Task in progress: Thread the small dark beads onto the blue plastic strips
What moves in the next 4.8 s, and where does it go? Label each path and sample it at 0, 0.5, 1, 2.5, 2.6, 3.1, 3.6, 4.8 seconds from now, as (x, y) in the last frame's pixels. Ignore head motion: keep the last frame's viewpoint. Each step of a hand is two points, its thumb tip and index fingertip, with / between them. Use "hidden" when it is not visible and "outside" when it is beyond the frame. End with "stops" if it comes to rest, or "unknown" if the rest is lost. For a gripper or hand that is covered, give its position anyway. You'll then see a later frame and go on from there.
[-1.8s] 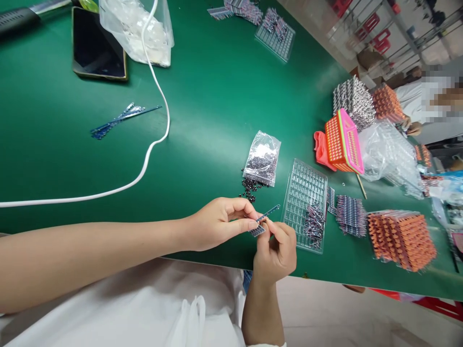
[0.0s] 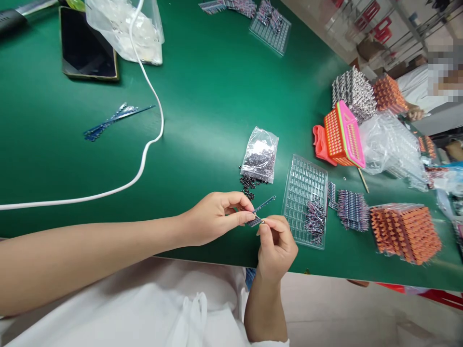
blue plastic strip with beaded piece: (257, 212) (257, 213) (257, 213) (253, 217) (253, 217) (251, 220) (250, 223) (247, 225)
left hand: (256, 216)/(251, 218) (255, 218)/(252, 220) (255, 218)/(252, 220) (253, 223)/(247, 225) (253, 224)/(247, 225) (252, 226)/(245, 229) (247, 230)/(240, 235) (244, 231)/(238, 236)
right hand: (263, 224)/(262, 225) (263, 224)/(262, 224) (263, 224)/(262, 224) (259, 226)/(257, 227) (259, 226)/(258, 226) (256, 230)/(256, 230) (251, 234)/(252, 232) (248, 234)/(249, 233)

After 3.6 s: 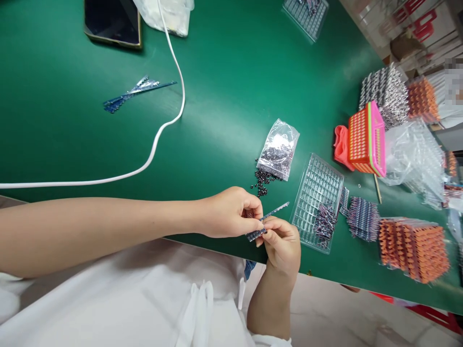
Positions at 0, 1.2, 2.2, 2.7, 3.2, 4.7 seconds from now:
blue plastic strip with beaded piece: (264, 220) (260, 221) (263, 215) (267, 210) (265, 217) (264, 188)
left hand: (260, 227)/(253, 231) (257, 227)/(251, 231) (262, 221)/(254, 225) (265, 221)/(266, 213) (264, 220)/(252, 225) (268, 186)/(259, 187)
right hand: (264, 231)/(264, 229) (260, 231)/(260, 229) (266, 223)/(263, 222) (271, 220)/(269, 219) (268, 225)/(266, 224) (265, 214)/(259, 200)

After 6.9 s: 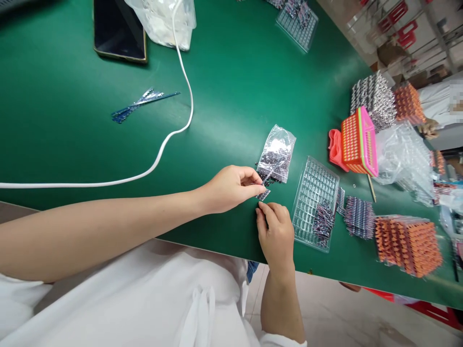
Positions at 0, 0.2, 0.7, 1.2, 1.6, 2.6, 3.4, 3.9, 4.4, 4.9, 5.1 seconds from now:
blue plastic strip with beaded piece: (264, 189) (265, 189) (274, 209) (276, 217) (275, 215) (273, 213) (275, 214) (275, 214) (273, 211) (276, 224) (278, 229)
left hand: (268, 190)/(262, 191) (268, 191)/(262, 192) (274, 217)/(270, 220) (273, 224)/(271, 227) (274, 223)/(269, 225) (277, 223)/(268, 224) (274, 223)/(270, 225) (273, 222)/(271, 224) (273, 220)/(268, 223) (269, 225)/(272, 228) (269, 225)/(274, 230)
right hand: (261, 211)/(257, 202) (262, 205)/(258, 203) (281, 217)/(278, 221) (279, 219)/(280, 218) (279, 219)/(281, 218) (280, 222)/(284, 217) (278, 220)/(281, 216) (277, 220)/(281, 216) (277, 219)/(281, 215) (279, 220)/(280, 217) (278, 220)/(279, 219)

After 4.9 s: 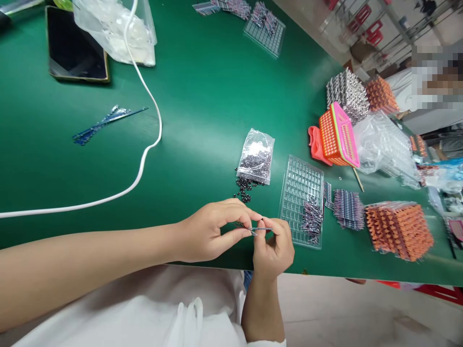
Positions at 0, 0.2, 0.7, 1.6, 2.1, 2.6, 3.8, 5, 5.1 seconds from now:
blue plastic strip with beaded piece: (257, 228) (259, 234) (256, 240) (255, 227) (253, 223) (250, 218) (255, 225) (252, 214) (252, 214)
left hand: (248, 230)/(251, 233) (248, 231)/(252, 236) (247, 235)/(254, 242) (250, 233)/(248, 237) (251, 231)/(246, 235) (252, 228)/(244, 229) (247, 228)/(251, 231) (253, 222)/(247, 222) (253, 222)/(247, 223)

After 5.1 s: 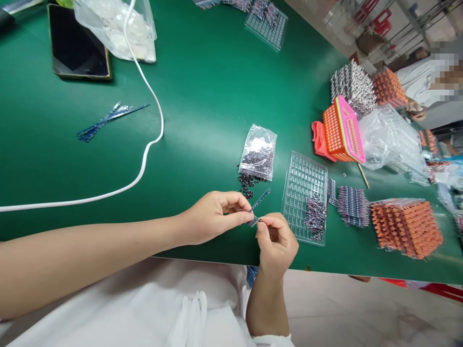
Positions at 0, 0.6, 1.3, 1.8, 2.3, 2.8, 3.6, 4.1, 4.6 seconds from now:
left hand: (255, 217)/(249, 218) (253, 216)/(249, 219) (251, 216)/(248, 221) (249, 218)/(248, 222) (250, 217)/(248, 220) (249, 217)/(247, 221) (251, 218)/(246, 221) (248, 220)/(245, 222) (247, 222)/(247, 224)

